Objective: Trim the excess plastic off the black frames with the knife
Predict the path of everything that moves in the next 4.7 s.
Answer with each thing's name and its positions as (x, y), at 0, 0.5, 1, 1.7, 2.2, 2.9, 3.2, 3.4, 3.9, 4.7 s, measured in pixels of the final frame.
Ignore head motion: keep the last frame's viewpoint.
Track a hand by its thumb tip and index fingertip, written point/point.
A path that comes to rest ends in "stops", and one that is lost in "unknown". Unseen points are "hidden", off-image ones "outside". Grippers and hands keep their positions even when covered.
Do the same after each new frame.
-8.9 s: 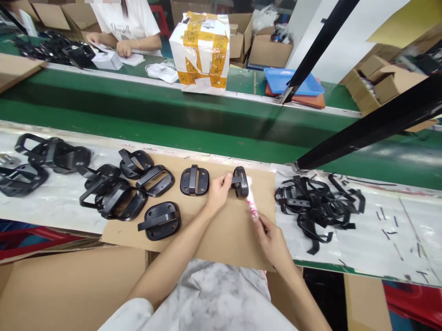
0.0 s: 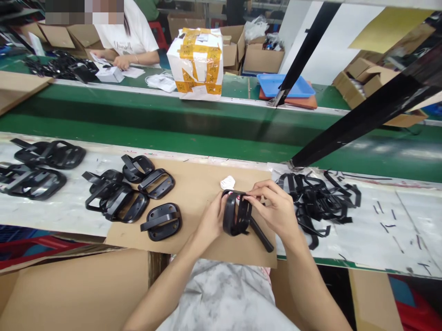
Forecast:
hammer with white-wrapped head: (253, 224) (253, 224) (253, 224) (253, 224) (253, 224) (253, 224) (253, 224) (253, 224) (253, 224) (248, 214)
black oval plastic frame: (236, 213) (244, 214) (243, 217) (248, 224) (248, 222) (254, 204) (254, 215) (249, 216) (221, 191) (232, 182)
black U-shaped plastic bracket: (242, 213) (233, 209) (233, 211) (228, 218) (227, 218) (232, 202) (229, 208) (225, 210) (206, 188) hidden
left hand: (233, 199)/(237, 200) (239, 198)/(240, 192) (240, 196)/(238, 198) (231, 195)/(231, 211) (228, 195)/(227, 208) (229, 205)/(233, 214) (227, 210)/(226, 224) (223, 213)/(223, 227) (208, 168)/(208, 189) (228, 170)/(222, 184)
right hand: (248, 196)/(247, 197) (251, 193)/(250, 191) (245, 198)/(250, 195) (238, 204)/(236, 198) (244, 203)/(237, 194) (245, 192)/(247, 180) unknown

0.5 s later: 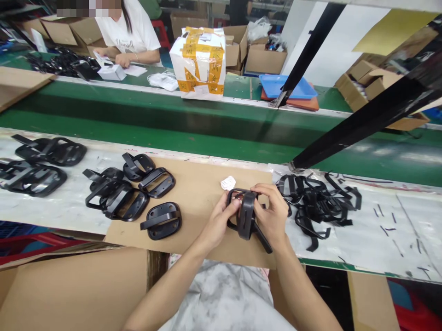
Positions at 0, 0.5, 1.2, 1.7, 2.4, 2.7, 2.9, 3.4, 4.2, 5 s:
hammer with white-wrapped head: (256, 229) (256, 229) (256, 229) (256, 229) (256, 229) (256, 229) (256, 229) (256, 229) (248, 215) (247, 215)
black oval plastic frame: (244, 214) (243, 218) (249, 225) (248, 222) (254, 205) (254, 215) (249, 217) (222, 191) (232, 182) (231, 182)
black U-shaped plastic bracket: (233, 210) (233, 211) (229, 218) (227, 219) (232, 202) (230, 208) (226, 210) (207, 188) hidden hidden
left hand: (239, 198)/(241, 192) (241, 197)/(238, 199) (232, 196)/(231, 211) (229, 195)/(228, 208) (229, 206)/(233, 215) (227, 210)/(226, 224) (224, 213)/(223, 228) (209, 168)/(209, 189) (229, 170)/(223, 184) (227, 172)/(222, 185)
right hand: (252, 194)/(250, 191) (246, 198)/(251, 195) (239, 204)/(236, 198) (245, 204)/(238, 195) (246, 193)/(247, 181) unknown

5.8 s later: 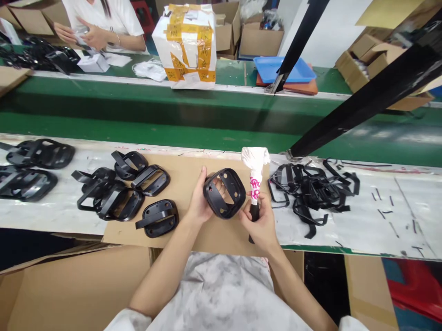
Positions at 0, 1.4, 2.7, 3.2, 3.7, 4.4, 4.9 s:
hammer with white-wrapped head: (255, 191) (243, 206) (241, 200) stops
black oval plastic frame: (225, 193) (224, 176) (247, 236) (247, 227) (242, 217) (217, 195) outside
black U-shaped plastic bracket: (215, 198) hidden (219, 233) (226, 214) (224, 203) (195, 196) hidden
left hand: (204, 162)/(212, 187) (221, 167)/(216, 182) (233, 248)/(232, 233) (230, 224)/(231, 224) (220, 213)/(228, 212) (194, 195)/(199, 207) (7, 188)/(7, 190)
right hand: (239, 208)/(247, 196) (245, 210)/(240, 206) (238, 206)/(232, 198) (240, 202)/(234, 190) (234, 195)/(231, 196) (247, 210)/(239, 222) unknown

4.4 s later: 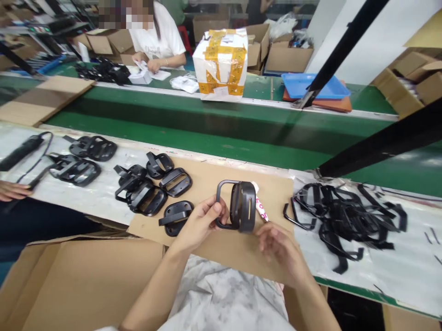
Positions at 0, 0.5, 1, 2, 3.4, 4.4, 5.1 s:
black oval plastic frame: (241, 206) (50, 170) (92, 149) hidden hidden hidden hidden
black oval plastic frame: (160, 165) (160, 165) (160, 165) (187, 205) (246, 204) (247, 210) (267, 222)
black U-shaped plastic bracket: (297, 222) (297, 222) (297, 222) (294, 219) (262, 202) (245, 210) (250, 218)
left hand: (220, 202)/(221, 214) (71, 173)/(70, 175) (107, 152)/(102, 142) (197, 174)/(193, 190) (246, 199)/(243, 201) (241, 192)/(245, 203) (258, 199)/(258, 211)

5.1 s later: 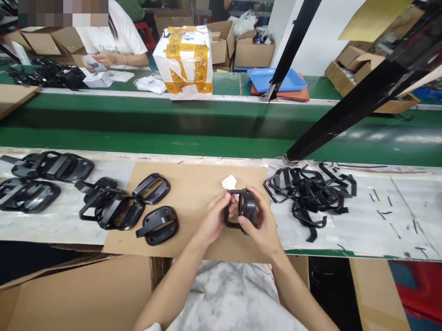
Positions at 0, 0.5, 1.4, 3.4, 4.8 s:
black oval plastic frame: (245, 211) (247, 213) (244, 210) (250, 200) (237, 204)
black U-shaped plastic bracket: (228, 211) (228, 213) (225, 211) (229, 198) (219, 205)
left hand: (232, 191)/(235, 202) (229, 190)/(231, 205) (233, 193)/(233, 205) (227, 203)/(229, 214) (214, 175)/(219, 202)
right hand: (239, 215)/(247, 188) (242, 218)/(247, 189) (237, 212)/(244, 186) (249, 200)/(249, 176) (230, 210)/(234, 180)

